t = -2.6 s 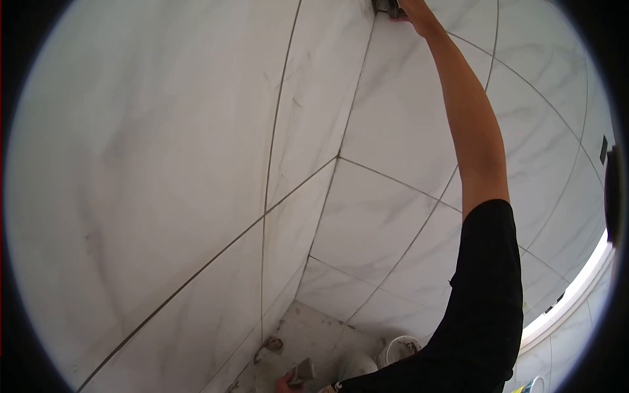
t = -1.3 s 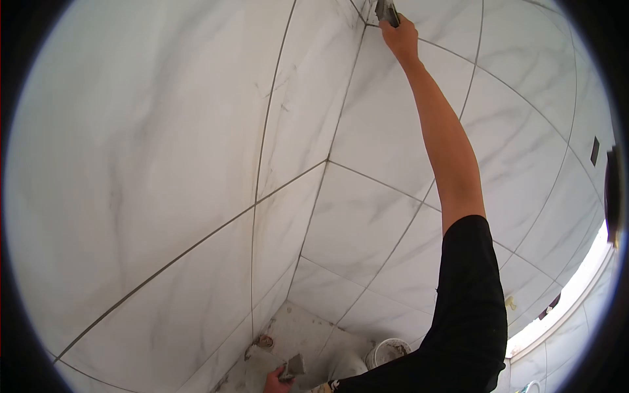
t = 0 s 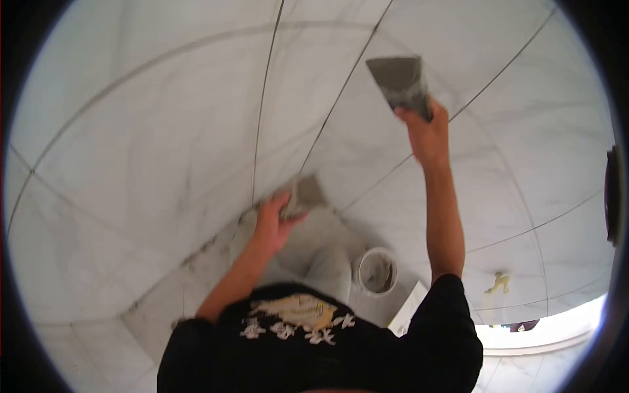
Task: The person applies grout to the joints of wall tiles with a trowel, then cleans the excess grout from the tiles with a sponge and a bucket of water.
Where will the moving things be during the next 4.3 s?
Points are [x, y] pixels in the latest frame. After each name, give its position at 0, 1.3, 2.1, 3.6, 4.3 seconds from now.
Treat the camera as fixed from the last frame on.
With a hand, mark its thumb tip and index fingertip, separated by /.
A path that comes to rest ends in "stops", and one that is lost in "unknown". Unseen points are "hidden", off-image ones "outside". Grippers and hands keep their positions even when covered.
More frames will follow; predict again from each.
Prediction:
black-handled grout scraper: [401, 84] [359, 212] hidden hidden outside
grout-covered gray scraper: [302, 196] [315, 196] [278, 227] [277, 226] [278, 231]
left hand: [284, 196]/[289, 190] [307, 204]/[303, 188] [277, 235]/[279, 227] [271, 234]/[273, 226] [269, 230]/[273, 226]
right hand: [402, 108]/[399, 91] [373, 213]/[359, 213] unknown

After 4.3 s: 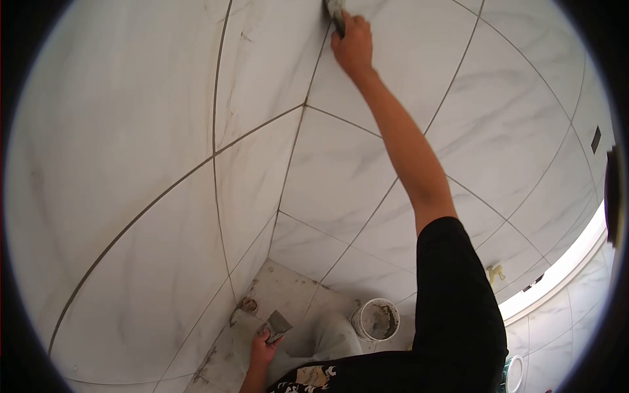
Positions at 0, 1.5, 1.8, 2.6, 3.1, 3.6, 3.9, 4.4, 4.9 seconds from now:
black-handled grout scraper: [335, 14] [329, 48] [303, 109] [331, 94] [307, 103] [307, 106] [299, 156] [292, 167] [328, 286]
grout-covered gray scraper: [274, 327] [274, 326] [275, 326] [275, 327] [275, 325] [274, 326] [275, 326] [276, 326] [288, 289]
left hand: [266, 330]/[268, 324] [264, 329]/[267, 323] [266, 329]/[268, 324] [266, 329]/[269, 324] [266, 328]/[268, 323] [265, 329]/[267, 325] [266, 329]/[268, 324] [266, 329]/[265, 323] [271, 296]/[278, 288]
right hand: [335, 33]/[343, 14] [333, 65]/[334, 45] [307, 130]/[310, 104] [335, 106]/[331, 86] [317, 119]/[314, 97] [315, 124]/[314, 102] [305, 168]/[303, 145] [304, 178]/[298, 158] [334, 284]/[322, 273]

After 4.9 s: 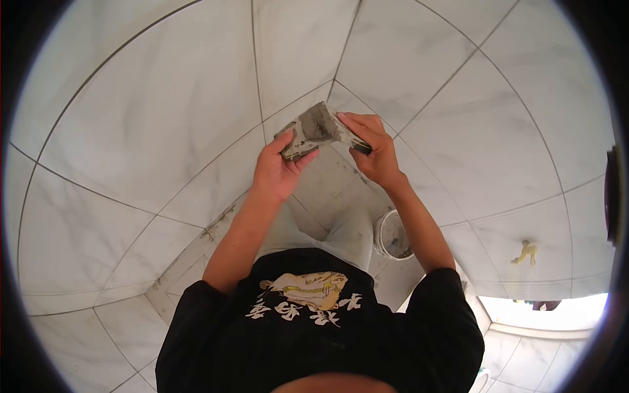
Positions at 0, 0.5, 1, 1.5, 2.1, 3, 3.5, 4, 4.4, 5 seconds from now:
black-handled grout scraper: [349, 137] [365, 157] [353, 124] outside outside [347, 36] [355, 13] [355, 7] outside [353, 43]
grout-covered gray scraper: [308, 132] [299, 125] [302, 137] [291, 195] stops
left hand: [287, 133]/[298, 129] [286, 128]/[286, 114] [294, 145]/[292, 132] [282, 194]/[285, 187] stops
right hand: [358, 140]/[346, 117] [381, 160]/[369, 160] [368, 123]/[356, 122] [370, 7]/outside [374, 8]/outside [355, 53]/[356, 29] [366, 30]/[363, 9] [361, 27]/[363, 2] [380, 4]/outside [356, 63]/[356, 39]

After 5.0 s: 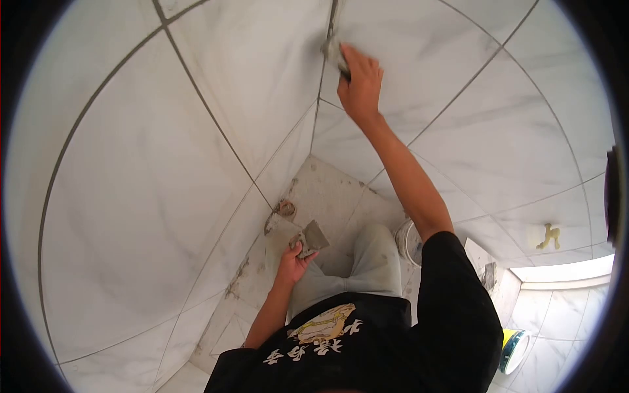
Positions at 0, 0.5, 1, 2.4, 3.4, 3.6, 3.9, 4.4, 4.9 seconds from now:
black-handled grout scraper: [336, 56] [358, 26] [327, 107] [381, 231] [326, 170] [317, 167] [315, 163] [314, 158] [319, 138]
grout-covered gray scraper: [310, 240] [309, 240] [306, 238] [336, 241] [289, 239] stops
left hand: [298, 243]/[301, 234] [299, 242]/[302, 234] [293, 243]/[297, 237] [329, 235]/[329, 223] [284, 236]/[284, 232] stops
right hand: [345, 81]/[339, 51] [365, 47]/[358, 16] [348, 108]/[336, 88] [396, 237]/[388, 226] [331, 169]/[331, 169] [321, 165]/[320, 166] [317, 161]/[318, 162] [314, 156]/[316, 157] [319, 136]/[322, 137]

